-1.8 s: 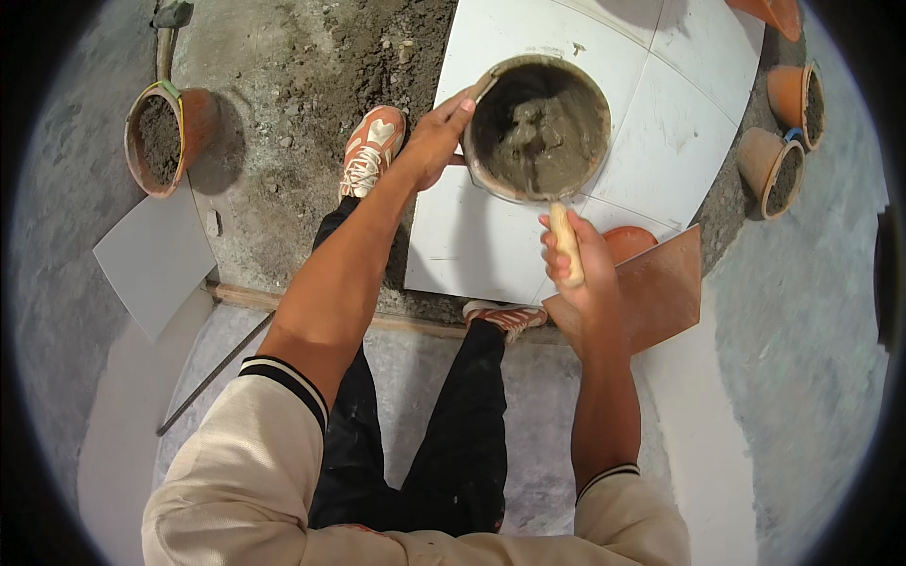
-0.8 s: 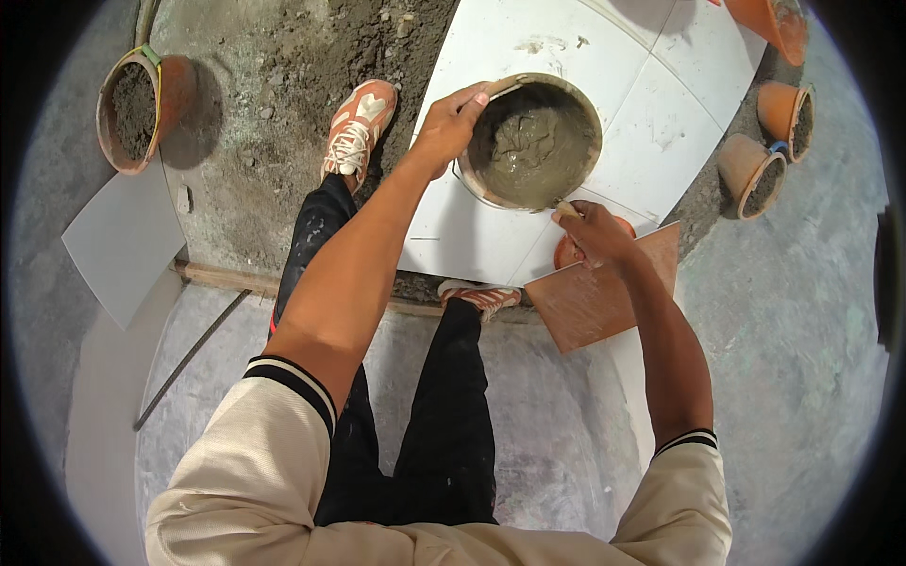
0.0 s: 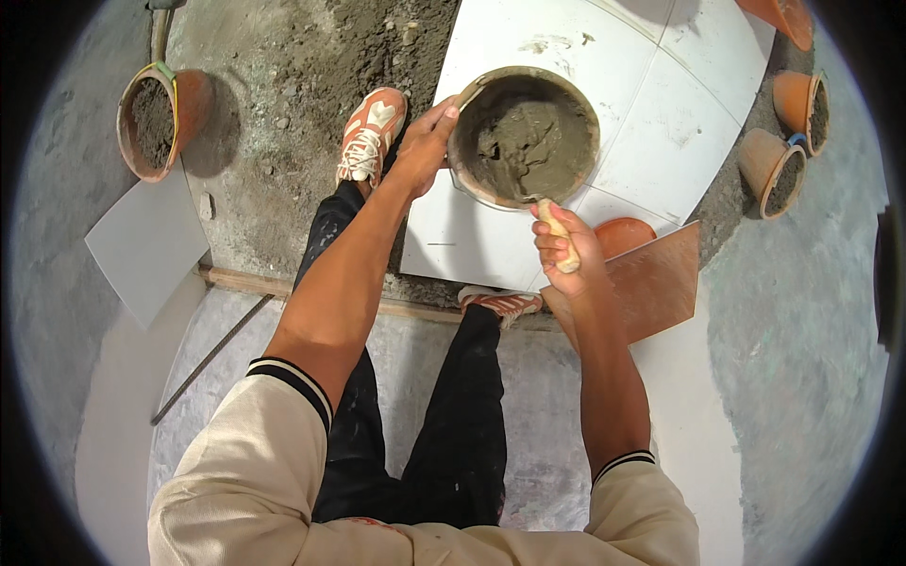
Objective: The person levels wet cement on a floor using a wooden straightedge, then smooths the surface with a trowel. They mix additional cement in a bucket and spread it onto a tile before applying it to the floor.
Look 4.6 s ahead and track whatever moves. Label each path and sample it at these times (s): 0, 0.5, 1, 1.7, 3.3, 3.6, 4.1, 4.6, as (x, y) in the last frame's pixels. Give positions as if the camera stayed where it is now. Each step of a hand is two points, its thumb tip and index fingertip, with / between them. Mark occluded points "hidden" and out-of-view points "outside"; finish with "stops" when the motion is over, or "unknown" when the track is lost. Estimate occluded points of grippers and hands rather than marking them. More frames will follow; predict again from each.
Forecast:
wooden-handled trowel: (535, 200) (537, 185) (573, 168) (528, 194) (558, 205) (537, 184) (552, 198) (514, 170)
left hand: (456, 104)/(459, 97) (465, 104)/(466, 100) (464, 105)/(469, 100) (462, 104)/(466, 106) (458, 123)/(464, 121) (465, 122)/(471, 120) (464, 121)/(467, 117) (453, 123)/(458, 119)
right hand: (554, 203)/(537, 208) (525, 201)/(532, 199) (570, 197)/(584, 175) (525, 222)/(525, 210) (549, 217)/(558, 202) (531, 211)/(545, 198) (538, 224)/(555, 203) (513, 183)/(503, 176)

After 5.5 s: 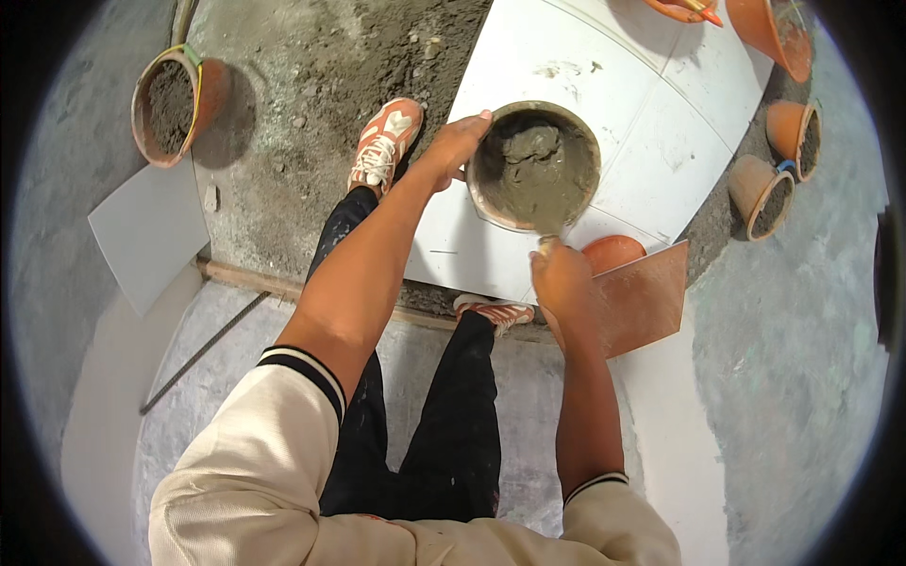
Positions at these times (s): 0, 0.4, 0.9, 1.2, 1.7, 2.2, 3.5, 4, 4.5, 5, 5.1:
bucket of wet cement: (534, 166) (541, 170) (543, 174) (538, 169) (546, 183) (557, 186) (539, 183) (546, 187) (539, 182) stops
wooden-handled trowel: (546, 235) (562, 240) (534, 222) (531, 193) (561, 251) (565, 217) (546, 234) (548, 243) (565, 213) (544, 206) (556, 229)
left hand: (490, 110)/(486, 120) (501, 125)/(497, 134) (495, 132)/(494, 138) (484, 132)/(481, 138) (495, 153)/(494, 156) (517, 155)/(512, 159) (478, 151)/(482, 157) (499, 162)/(497, 165) (482, 150)/(483, 152) stops
right hand: (541, 245)/(550, 239) (551, 255)/(568, 241) (515, 238)/(523, 230) (542, 203)/(527, 195) (552, 258)/(546, 266) (549, 236)/(551, 236) (568, 249)/(549, 245) (542, 270)/(554, 265) (550, 238)/(563, 224) (557, 211)/(541, 214) (567, 241)/(552, 242)

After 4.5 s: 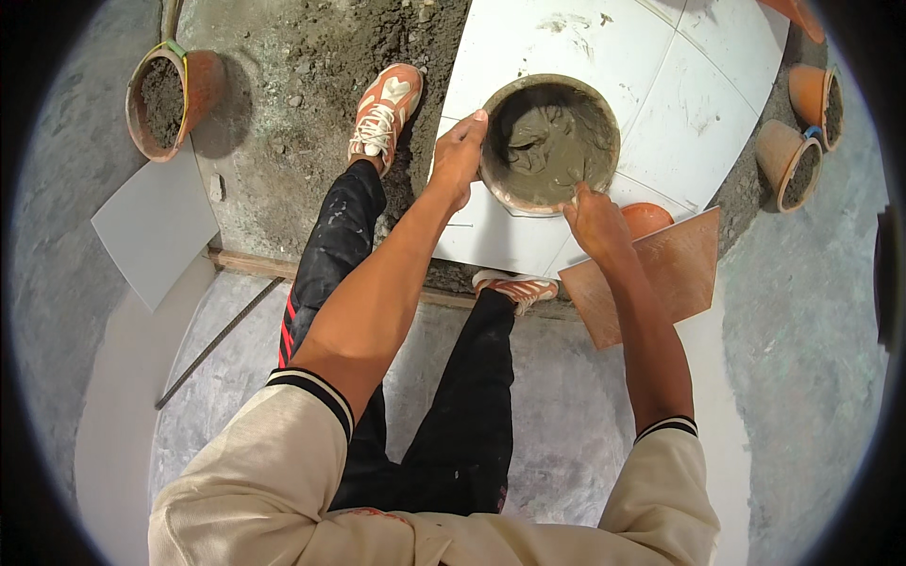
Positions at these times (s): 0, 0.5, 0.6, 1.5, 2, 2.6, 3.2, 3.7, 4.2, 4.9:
bucket of wet cement: (549, 144) (547, 146) (549, 149) (555, 154) (554, 154) (551, 151) (566, 162) (562, 160) (555, 161) (549, 160)
wooden-handled trowel: (582, 178) (557, 171) (572, 196) (549, 211) (594, 203) (551, 184) (586, 198) (569, 198) (581, 207) (569, 207)
left hand: (483, 112)/(486, 117) (478, 116)/(483, 121) (482, 117)/(487, 122) (504, 123)/(504, 128) (509, 124)/(506, 130) (493, 123)/(493, 127) (512, 135)/(511, 140) (513, 134)/(511, 137) (500, 130)/(499, 136) (486, 131)/(488, 134)
right hand: (567, 206)/(581, 190) (572, 175)/(555, 180) (585, 208)/(568, 210) (546, 232)/(559, 227) (593, 221)/(603, 222) (545, 190)/(546, 198) (577, 213)/(581, 212) (556, 219)/(568, 214) (573, 213)/(586, 212) (584, 222)/(569, 222)

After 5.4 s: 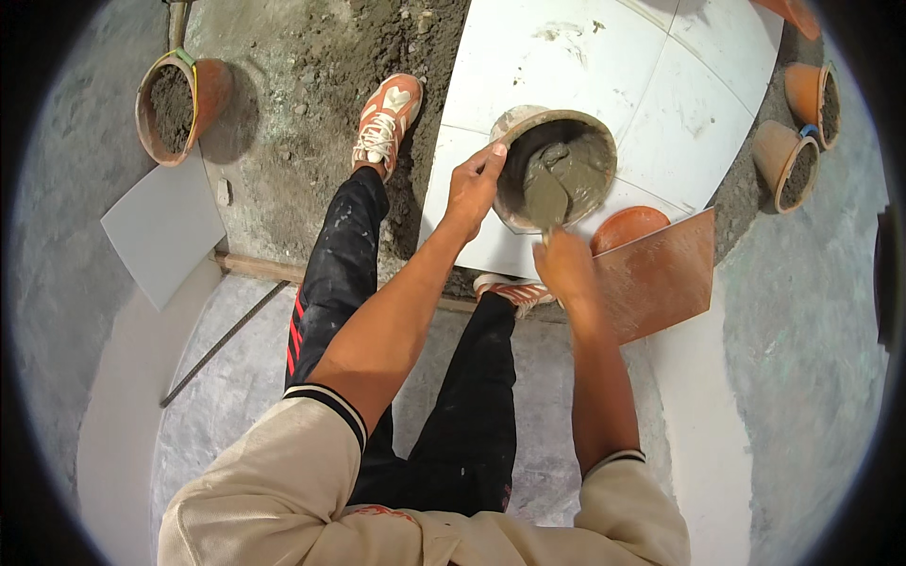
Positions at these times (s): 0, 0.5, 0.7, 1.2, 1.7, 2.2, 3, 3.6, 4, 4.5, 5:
bucket of wet cement: (552, 168) (555, 167) (559, 172) (554, 169) (543, 166) (550, 170) (549, 170) (553, 172) (542, 172) (544, 170) (471, 182)
wooden-handled trowel: (548, 224) (585, 226) (572, 215) (594, 204) (531, 196) (582, 227) (576, 226) (601, 198) (534, 205) (569, 224) (517, 284)
left hand: (502, 146)/(502, 151) (508, 144)/(505, 145) (517, 147)/(515, 148) (510, 135)/(505, 138) (484, 137)/(485, 141) (494, 149)/(496, 151) (501, 147)/(500, 150) (507, 140)/(504, 143) (485, 142)/(485, 146) (505, 143)/(484, 151) (449, 209)/(447, 189)
right hand: (539, 247)/(552, 238) (574, 245)/(587, 231) (557, 240)/(571, 232) (597, 215)/(602, 218) (531, 199)/(526, 207) (570, 243)/(571, 250) (564, 246)/(579, 240) (604, 212)/(610, 215) (518, 204)/(524, 221) (561, 242)/(561, 242) (490, 318)/(495, 312)

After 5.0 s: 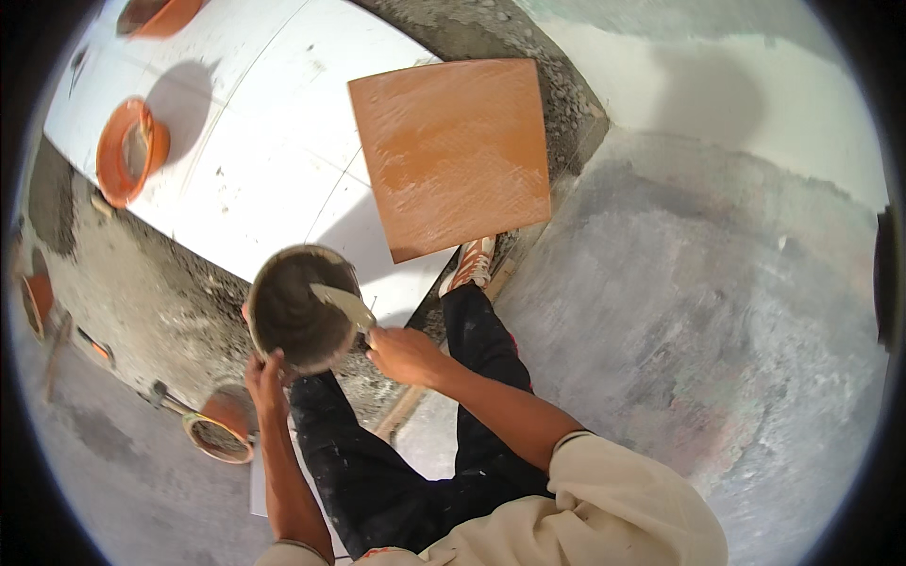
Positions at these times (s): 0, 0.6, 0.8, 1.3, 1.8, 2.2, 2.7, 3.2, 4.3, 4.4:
bucket of wet cement: (303, 308) (552, 231) (610, 164) (582, 127) (565, 130) (556, 126) (559, 104) stops
wooden-handled trowel: (360, 318) (622, 286) (628, 208) (574, 149) (550, 141) (564, 142) (586, 152) (528, 150) (491, 222) (504, 218)
left hand: (277, 353)/(274, 345) (540, 239)/(526, 230) (600, 160)/(592, 154) (569, 104)/(564, 99) (558, 98)/(554, 95) (559, 65)/(542, 78) (455, 49)/(444, 66) (399, 227)/(377, 229) (423, 252)/(407, 239) (425, 253)/(408, 241)
right hand: (372, 355)/(383, 342) (623, 312)/(618, 306) (628, 229)/(618, 232) (573, 153)/(572, 155) (554, 147)/(551, 146) (570, 150)/(560, 152) (594, 173)/(582, 172) (528, 188)/(534, 176) (507, 233)/(507, 236) (519, 230)/(516, 235)

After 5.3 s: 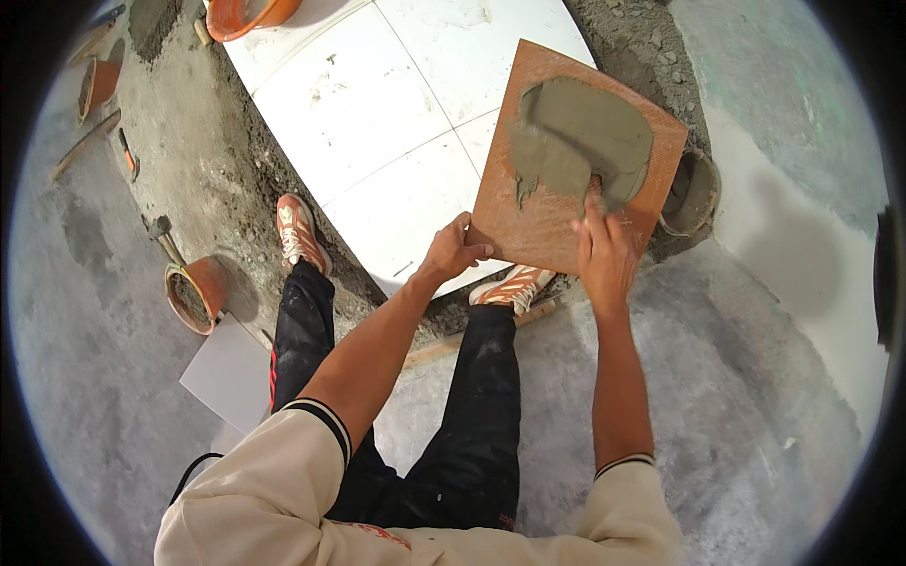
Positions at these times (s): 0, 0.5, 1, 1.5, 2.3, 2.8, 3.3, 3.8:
wooden-handled trowel: (580, 153) (647, 174) (649, 172) (654, 191) (568, 170) (621, 136) (578, 162) (532, 268)
left hand: (491, 250)/(482, 228) (478, 246)/(470, 226) (474, 245)/(462, 221) (477, 247)/(468, 226) (486, 249)/(477, 230) stops
right hand: (581, 228)/(593, 209) (651, 208)/(660, 202) (668, 195)/(668, 195) (665, 211)/(648, 212) (575, 212)/(577, 209) (637, 158)/(645, 167) (600, 179)/(591, 187) (552, 293)/(558, 280)

